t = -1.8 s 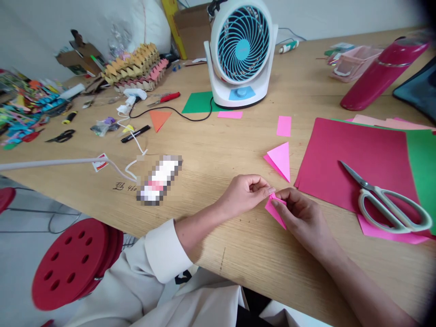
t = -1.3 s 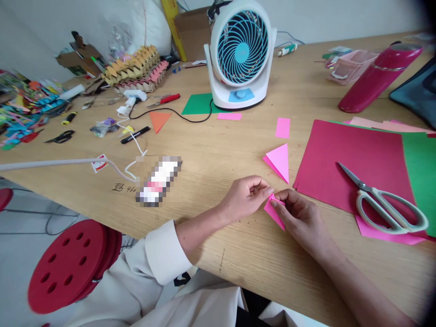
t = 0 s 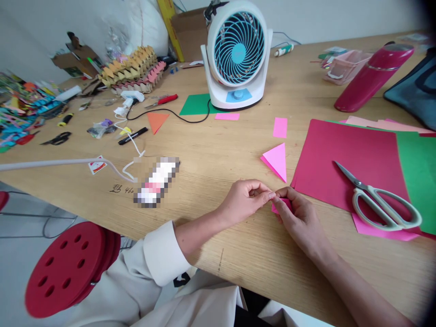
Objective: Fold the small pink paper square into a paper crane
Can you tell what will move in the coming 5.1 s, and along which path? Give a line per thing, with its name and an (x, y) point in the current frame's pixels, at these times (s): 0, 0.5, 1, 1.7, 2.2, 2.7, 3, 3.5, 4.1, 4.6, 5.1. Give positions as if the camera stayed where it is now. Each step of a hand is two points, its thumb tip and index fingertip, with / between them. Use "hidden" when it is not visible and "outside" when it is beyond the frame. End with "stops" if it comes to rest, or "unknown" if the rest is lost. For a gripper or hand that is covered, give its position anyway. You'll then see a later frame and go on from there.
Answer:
partly folded pink paper crane: (281, 205) (280, 205) (280, 204) (279, 205) (279, 204) (278, 204) (279, 200) (273, 199) (273, 192) (269, 189) (271, 193)
left hand: (278, 195)/(274, 200) (275, 194)/(272, 199) (274, 193)/(268, 199) (268, 192)/(264, 200) (272, 189)/(268, 200) (274, 194)/(262, 200) (272, 188)/(264, 198) (267, 188)/(261, 196) (276, 192)/(264, 193) (275, 189)/(259, 195) (279, 198)/(267, 201)
right hand: (271, 198)/(274, 205) (269, 200)/(272, 205) (268, 204)/(271, 205) (268, 205)/(273, 210) (266, 204)/(273, 210) (264, 205)/(268, 203) (266, 203)/(272, 203) (263, 203)/(272, 208) (272, 194)/(270, 208) (267, 199)/(264, 216) (281, 194)/(277, 192)

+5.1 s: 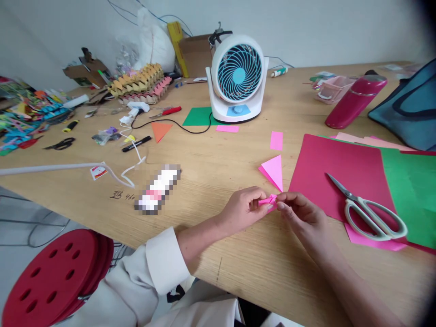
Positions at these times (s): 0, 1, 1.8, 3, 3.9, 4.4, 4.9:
partly folded pink paper crane: (268, 202) (274, 207) (273, 208) (264, 202) (266, 206) (266, 212) (267, 217)
left hand: (275, 207)/(265, 209) (272, 207)/(272, 208) (272, 212)/(269, 213) (268, 199)/(269, 194) (260, 208)/(273, 190) (272, 202)/(270, 200) (275, 207)/(277, 204)
right hand: (277, 203)/(274, 201) (288, 199)/(282, 195) (281, 205)/(275, 201) (271, 210)/(266, 200) (276, 200)/(272, 199) (276, 210)/(270, 203) (279, 217)/(274, 219)

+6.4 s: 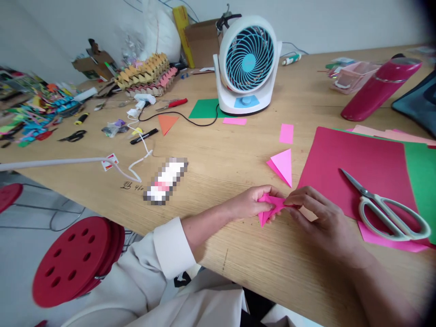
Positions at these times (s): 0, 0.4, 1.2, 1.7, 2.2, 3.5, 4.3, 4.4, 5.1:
partly folded pink paper crane: (271, 206) (273, 202) (273, 203) (275, 203) (270, 196) (269, 199) (270, 198) (270, 198) (277, 197)
left hand: (283, 209)/(283, 201) (289, 226)/(288, 197) (276, 207)/(276, 200) (278, 210)/(275, 202) (279, 200)/(279, 197) (284, 204)/(283, 199) (281, 201)/(283, 196) (280, 201)/(283, 196) (273, 199)/(276, 195)
right hand: (292, 209)/(286, 208) (292, 207)/(287, 206) (284, 204)/(282, 209) (288, 206)/(285, 210) (288, 203)/(284, 199) (290, 201)/(288, 201) (290, 201)/(288, 199) (290, 200)/(288, 199) (289, 201)/(285, 202)

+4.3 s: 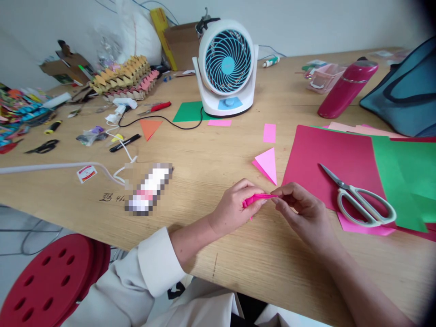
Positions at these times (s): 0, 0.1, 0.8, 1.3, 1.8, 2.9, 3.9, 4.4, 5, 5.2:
partly folded pink paper crane: (255, 198) (255, 198) (262, 197) (264, 197) (257, 200) (259, 205) (257, 208) (256, 197) (262, 196) (264, 197)
left hand: (265, 201)/(268, 195) (265, 201)/(267, 195) (259, 199)/(262, 194) (262, 201)/(262, 198) (263, 201)/(265, 199) (269, 209)/(273, 204) (258, 206)/(260, 202) (262, 194)/(261, 190) (262, 195)/(265, 194) (266, 198)/(265, 198)
right hand: (274, 200)/(273, 198) (274, 199)/(273, 198) (274, 200)/(270, 201) (276, 200)/(270, 199) (270, 201)/(267, 201) (270, 205)/(265, 200) (272, 209)/(258, 204) (267, 205)/(265, 202) (276, 202)/(272, 201) (276, 202)/(272, 200)

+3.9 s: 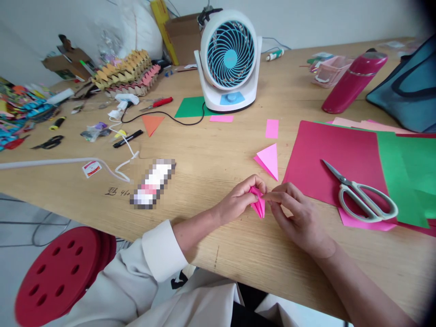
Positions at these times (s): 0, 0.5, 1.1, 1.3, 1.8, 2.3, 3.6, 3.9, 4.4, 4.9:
partly folded pink paper crane: (258, 203) (257, 192) (263, 190) (265, 192) (268, 194) (270, 198) (255, 190) (257, 187) (259, 188) (260, 195)
left hand: (259, 200)/(261, 196) (263, 189)/(262, 185) (263, 190)/(267, 188) (267, 192)/(266, 193) (266, 194)/(270, 194) (267, 196)/(272, 196) (255, 182)/(253, 187) (253, 178)/(249, 182) (259, 181)/(255, 184) (268, 193)/(263, 196)
right hand: (272, 204)/(259, 198) (268, 200)/(266, 197) (277, 196)/(273, 196) (277, 196)/(273, 195) (275, 197)/(271, 196) (274, 197)/(271, 200) (273, 198)/(269, 199) (275, 196)/(278, 204) (276, 195)/(274, 199) (272, 197)/(269, 199)

